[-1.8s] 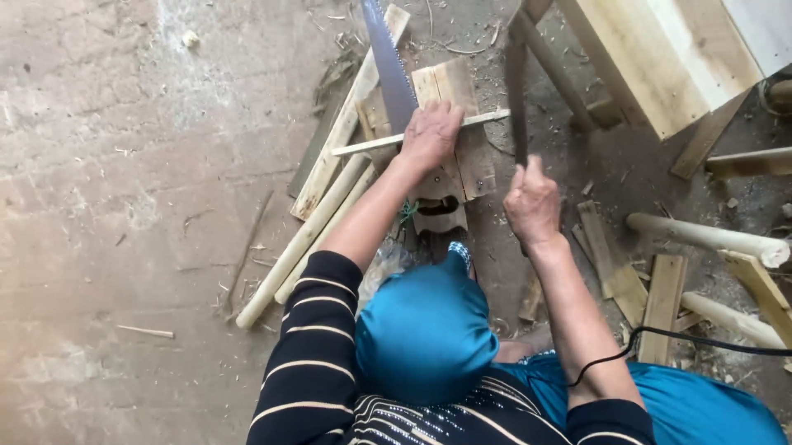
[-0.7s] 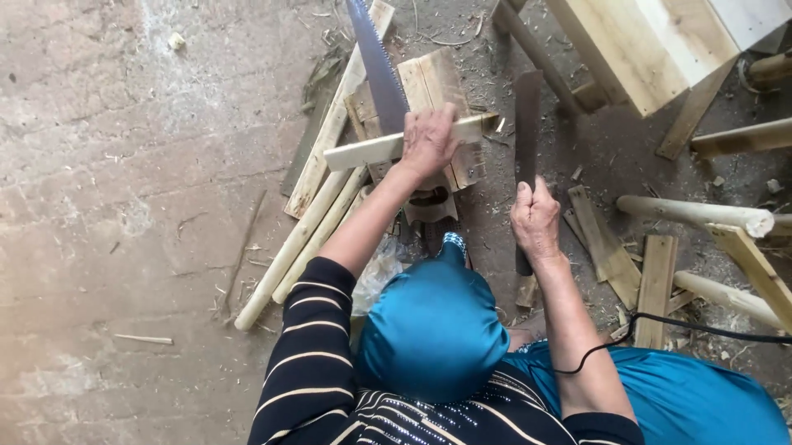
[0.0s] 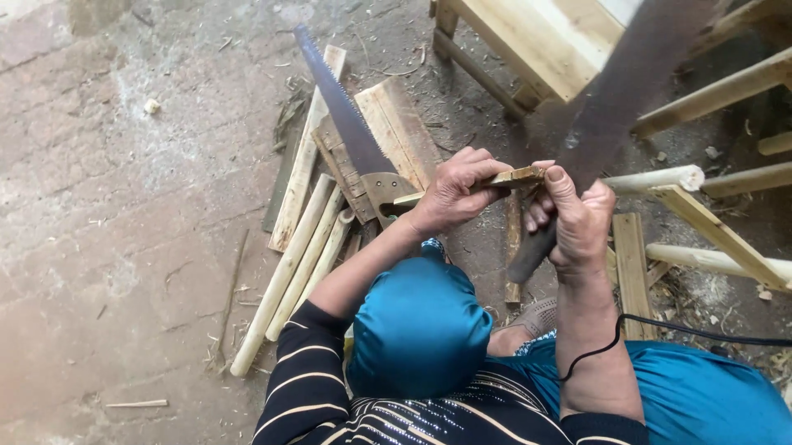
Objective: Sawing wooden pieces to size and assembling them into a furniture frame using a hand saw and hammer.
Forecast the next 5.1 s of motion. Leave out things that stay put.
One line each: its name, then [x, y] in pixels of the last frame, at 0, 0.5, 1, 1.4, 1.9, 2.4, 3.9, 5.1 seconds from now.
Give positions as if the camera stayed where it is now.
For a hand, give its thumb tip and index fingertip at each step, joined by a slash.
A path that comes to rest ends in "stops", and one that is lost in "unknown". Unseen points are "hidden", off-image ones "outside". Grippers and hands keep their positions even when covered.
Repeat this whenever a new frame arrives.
pale wooden slat with notched end: [489, 184] [547, 188] [496, 189] [501, 192] [502, 193] [500, 194] [489, 195] [490, 182]
dark cleaver: [603, 124] [645, 137] [556, 150] [559, 151] [538, 153] [524, 154] [532, 166] [532, 146]
left hand: [512, 193]/[516, 179] [542, 194]/[552, 178] [499, 194]/[507, 172] [502, 197]/[497, 190] [500, 200]/[503, 189] [500, 207]/[504, 199] [486, 216]/[496, 212] [484, 192]/[499, 158]
right hand: [554, 168]/[541, 169] [590, 175]/[575, 176] [517, 180]/[517, 182] [522, 175]/[512, 182] [518, 176]/[506, 184] [510, 181]/[495, 192] [508, 187]/[502, 209] [496, 179]/[502, 168]

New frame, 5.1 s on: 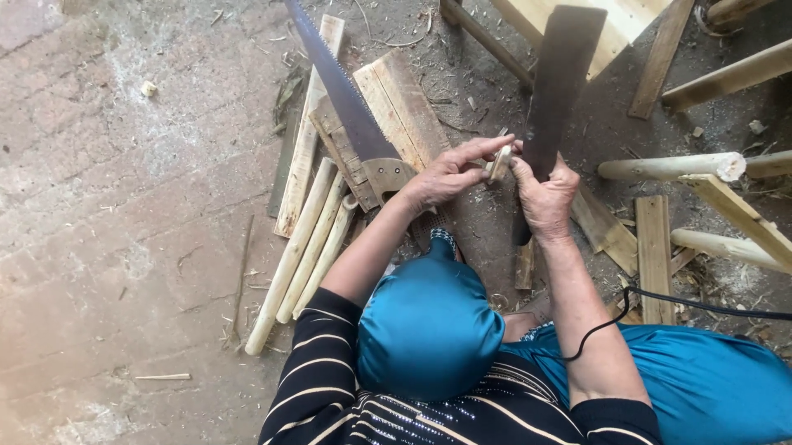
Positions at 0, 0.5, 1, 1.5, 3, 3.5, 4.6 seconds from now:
pale wooden slat with notched end: [500, 163] [491, 149] [482, 142] [482, 137] [498, 132] [505, 137] [516, 144]
dark cleaver: [548, 121] [562, 128] [537, 150] [513, 142] [549, 129] [546, 150] [564, 213]
left hand: [494, 174]/[510, 135] [482, 147]/[483, 134] [460, 141]/[462, 122] [470, 147]/[476, 135] [480, 160]/[477, 131] [489, 162]/[492, 137] [499, 152]/[515, 127]
right hand: [507, 159]/[514, 147] [556, 161]/[532, 169] [539, 194]/[541, 167] [519, 188]/[519, 166] [549, 180]/[559, 169] [543, 192]/[554, 187] [565, 232]/[573, 214]

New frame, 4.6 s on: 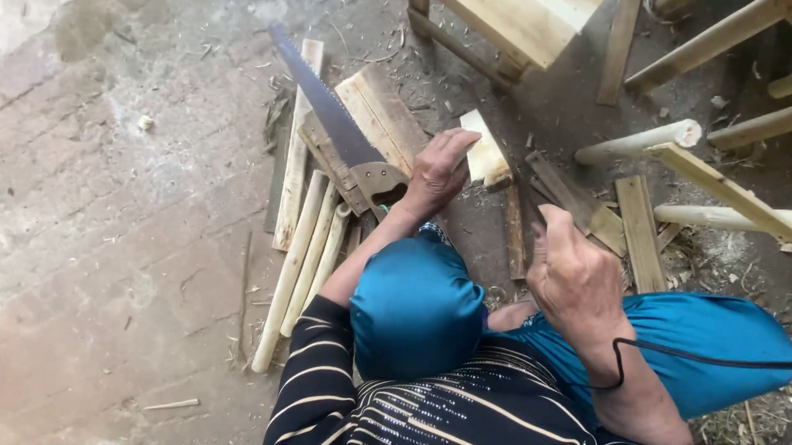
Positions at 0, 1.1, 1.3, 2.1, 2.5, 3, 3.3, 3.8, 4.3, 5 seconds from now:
pale wooden slat with notched end: [485, 151] [477, 144] [487, 151] [473, 144] [457, 139] [432, 154] [411, 169] [400, 199] [338, 215] [308, 205]
dark cleaver: [530, 204] [506, 149] [529, 177] [503, 148] [551, 128] [529, 184] [534, 199] [520, 197] [498, 193] [498, 193]
hand saw with wooden handle: [343, 130] [343, 130] [343, 130] [343, 130] [343, 130] [343, 130] [343, 130] [343, 130] [337, 140] [344, 151]
left hand: [472, 160]/[482, 136] [464, 174]/[467, 142] [473, 152]/[483, 135] [467, 150]/[483, 133] [457, 139]/[457, 130] [432, 142]/[434, 136] [410, 147]/[409, 141] [422, 174]/[416, 159] [351, 193]/[337, 176] [295, 170]/[286, 154]
right hand: [533, 221]/[539, 204] [517, 201]/[524, 196] [536, 229]/[535, 203] [508, 174]/[501, 177] [546, 184]/[548, 174] [534, 204]/[532, 212] [534, 209]/[537, 214] [460, 156]/[462, 130] [400, 197]/[401, 171] [391, 208]/[389, 181]

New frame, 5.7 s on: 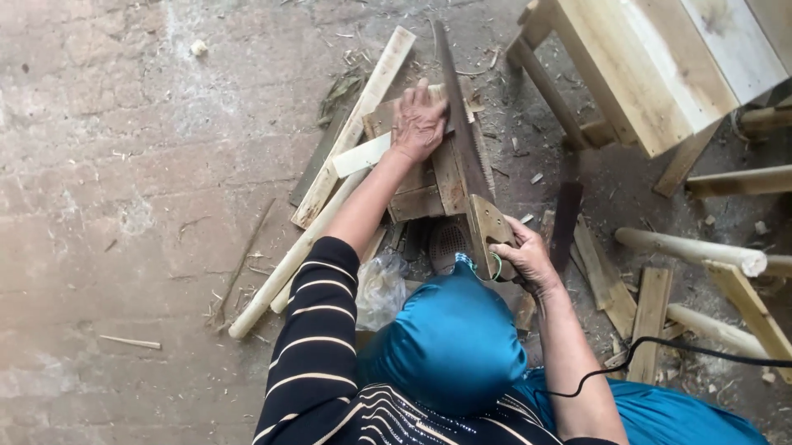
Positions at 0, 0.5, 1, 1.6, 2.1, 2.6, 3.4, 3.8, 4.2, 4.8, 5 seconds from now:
hand saw with wooden handle: [468, 155] [480, 158] [482, 159] [480, 160] [501, 164] [502, 190] [497, 168] [497, 132] [505, 173] [504, 184] [501, 185]
left hand: [444, 116]/[448, 101] [464, 118]/[458, 116] [459, 106]/[446, 108] [451, 100]/[442, 83] [453, 100]/[440, 81] [463, 106]/[453, 110] [458, 101]/[453, 107] [457, 103]/[452, 110] [450, 98]/[451, 98] [458, 94]/[452, 100] [458, 94]/[448, 104]
right hand: [484, 249]/[493, 215] [463, 254]/[489, 213] [479, 257]/[471, 226] [473, 254]/[480, 233] [523, 260]/[525, 235] [509, 268]/[515, 242] [505, 236]/[510, 205] [498, 199]/[506, 168] [514, 268]/[524, 235] [504, 297]/[523, 252] [505, 294]/[527, 258]

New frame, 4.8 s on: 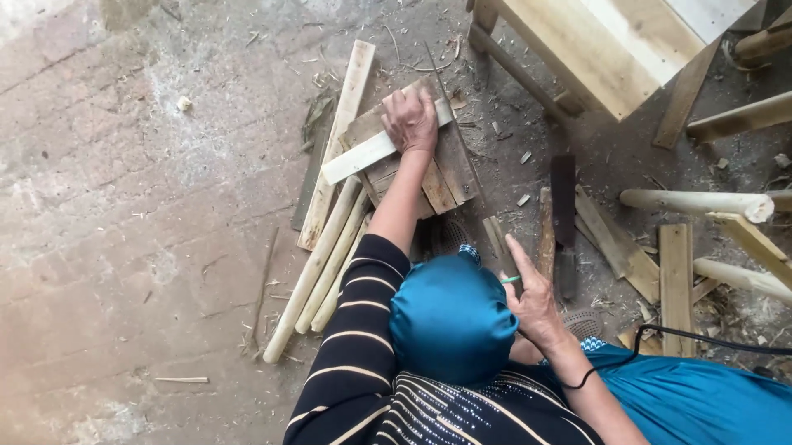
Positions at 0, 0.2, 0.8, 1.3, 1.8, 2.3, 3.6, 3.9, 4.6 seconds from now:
pale wooden slat with notched end: [387, 142] [386, 145] [388, 137] [384, 142] [383, 136] [381, 143] [390, 163] [402, 160] [401, 146]
hand saw with wooden handle: [471, 171] [470, 172] [467, 143] [475, 182] [478, 176] [483, 171] [484, 182] [492, 193] [490, 184]
left hand: [422, 91]/[418, 99] [423, 91]/[416, 103] [423, 93]/[422, 99] [415, 96]/[415, 98] [414, 91]/[416, 90] [413, 99]/[409, 103] [432, 129]/[435, 122] [438, 124]/[437, 118] [433, 100]/[432, 109]
right hand: [500, 282]/[509, 234] [503, 280]/[514, 239] [497, 238]/[502, 214] [510, 278]/[517, 253] [511, 279]/[514, 252] [534, 255]/[539, 233] [514, 261]/[518, 240] [532, 282]/[536, 260] [524, 283]/[533, 257]

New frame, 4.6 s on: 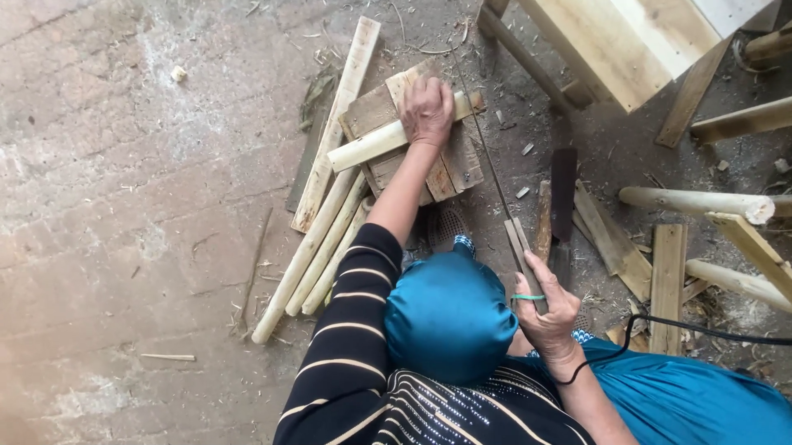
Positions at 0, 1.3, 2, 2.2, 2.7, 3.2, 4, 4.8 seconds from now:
hand saw with wooden handle: [494, 176] [470, 122] [482, 174] [464, 109] [473, 127] [477, 134] [468, 112] [484, 107]
left hand: [440, 85]/[438, 95] [434, 88]/[435, 97] [423, 84]/[425, 90] [428, 88]/[428, 94] [433, 90]/[433, 97] [441, 96]/[439, 100] [445, 94]/[442, 103] [449, 100]/[448, 105]
right hand: [522, 278]/[532, 252] [494, 222]/[501, 196] [513, 280]/[516, 255] [491, 202]/[494, 178] [498, 228]/[501, 205] [500, 235]/[507, 211] [477, 204]/[475, 177] [491, 200]/[496, 170]

